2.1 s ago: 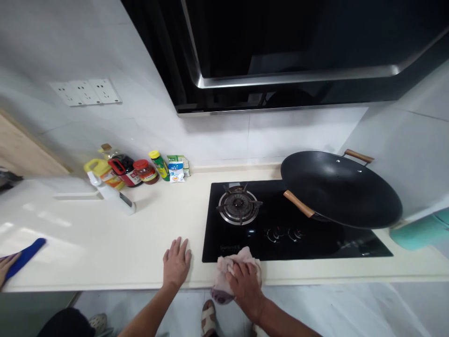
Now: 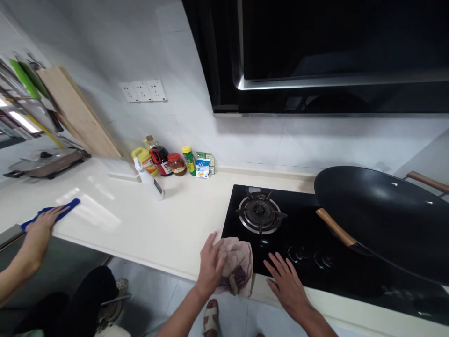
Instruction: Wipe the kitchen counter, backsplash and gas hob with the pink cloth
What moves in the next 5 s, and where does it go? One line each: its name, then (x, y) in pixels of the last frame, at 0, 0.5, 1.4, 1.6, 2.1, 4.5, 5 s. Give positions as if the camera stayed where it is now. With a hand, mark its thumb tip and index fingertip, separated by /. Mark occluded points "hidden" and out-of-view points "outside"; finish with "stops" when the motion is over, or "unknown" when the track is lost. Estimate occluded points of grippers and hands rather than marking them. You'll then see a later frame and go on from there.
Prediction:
pink cloth: (235, 266) (217, 258) (249, 274) (240, 262) (192, 244) hidden hidden
left hand: (221, 255)/(223, 240) (231, 260)/(230, 244) (266, 289)/(271, 270) (257, 269)/(259, 254) (203, 237)/(200, 228) unknown
right hand: (267, 277)/(262, 261) (270, 277)/(263, 261) (276, 277)/(265, 262) (272, 277)/(266, 261) stops

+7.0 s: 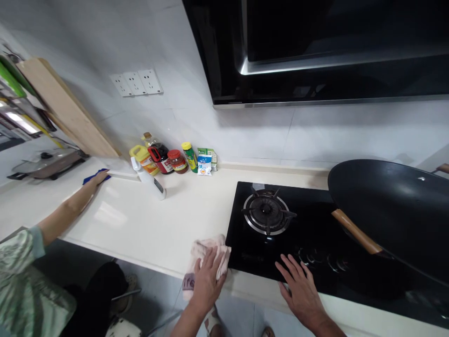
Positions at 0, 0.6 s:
pink cloth: (207, 264) (216, 261)
left hand: (220, 270)/(225, 251) (235, 263)/(235, 242)

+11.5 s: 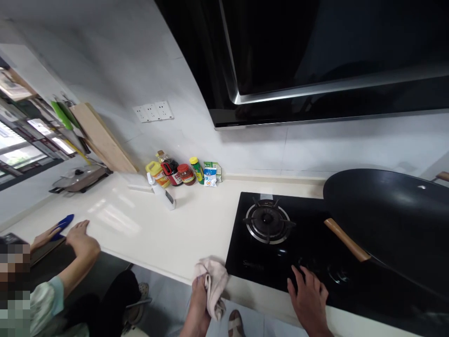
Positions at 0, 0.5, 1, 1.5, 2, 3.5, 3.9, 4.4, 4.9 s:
pink cloth: (213, 284) (243, 257) (238, 250) (244, 257) (270, 261) (226, 277) (256, 291) (393, 330) (373, 303)
left hand: (204, 272)/(208, 273) (229, 266)/(227, 257) (205, 247)/(202, 238) stops
right hand: (292, 281)/(293, 269) (293, 280)/(293, 269) (226, 265)/(229, 245) (241, 267)/(243, 259) (262, 263)/(264, 250) (218, 305)/(214, 287) (253, 310)/(250, 297) outside/(384, 322) (367, 306)/(364, 292)

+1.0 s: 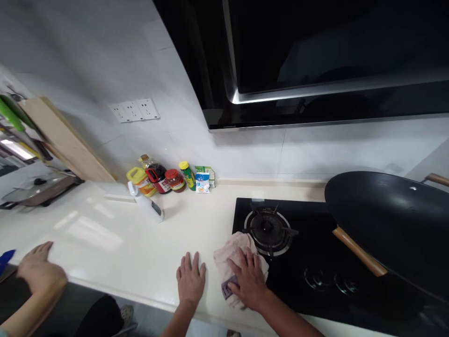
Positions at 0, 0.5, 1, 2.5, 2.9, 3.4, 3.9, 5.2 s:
pink cloth: (239, 266) (246, 273) (275, 276) (227, 300) (262, 313) outside (383, 313) (321, 246)
right hand: (227, 285)/(228, 260) (243, 286)/(245, 275) (266, 278)/(267, 263) outside/(215, 314) outside/(256, 322) outside/(395, 332) (378, 318)/(371, 301) (317, 244)/(314, 238)

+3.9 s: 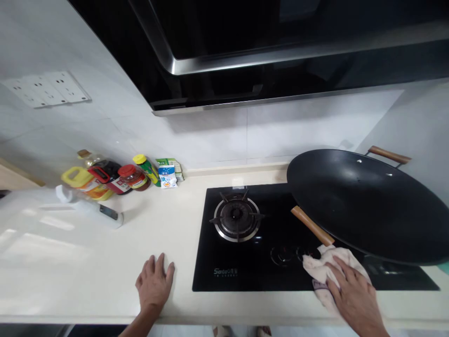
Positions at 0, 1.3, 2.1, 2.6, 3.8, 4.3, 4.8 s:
pink cloth: (335, 276) (286, 226) (284, 225) (252, 257) (292, 237) hidden hidden
right hand: (330, 281)/(326, 268) (282, 225)/(280, 219) (277, 225)/(276, 221) (251, 278)/(251, 272) (302, 258)/(290, 246) unknown

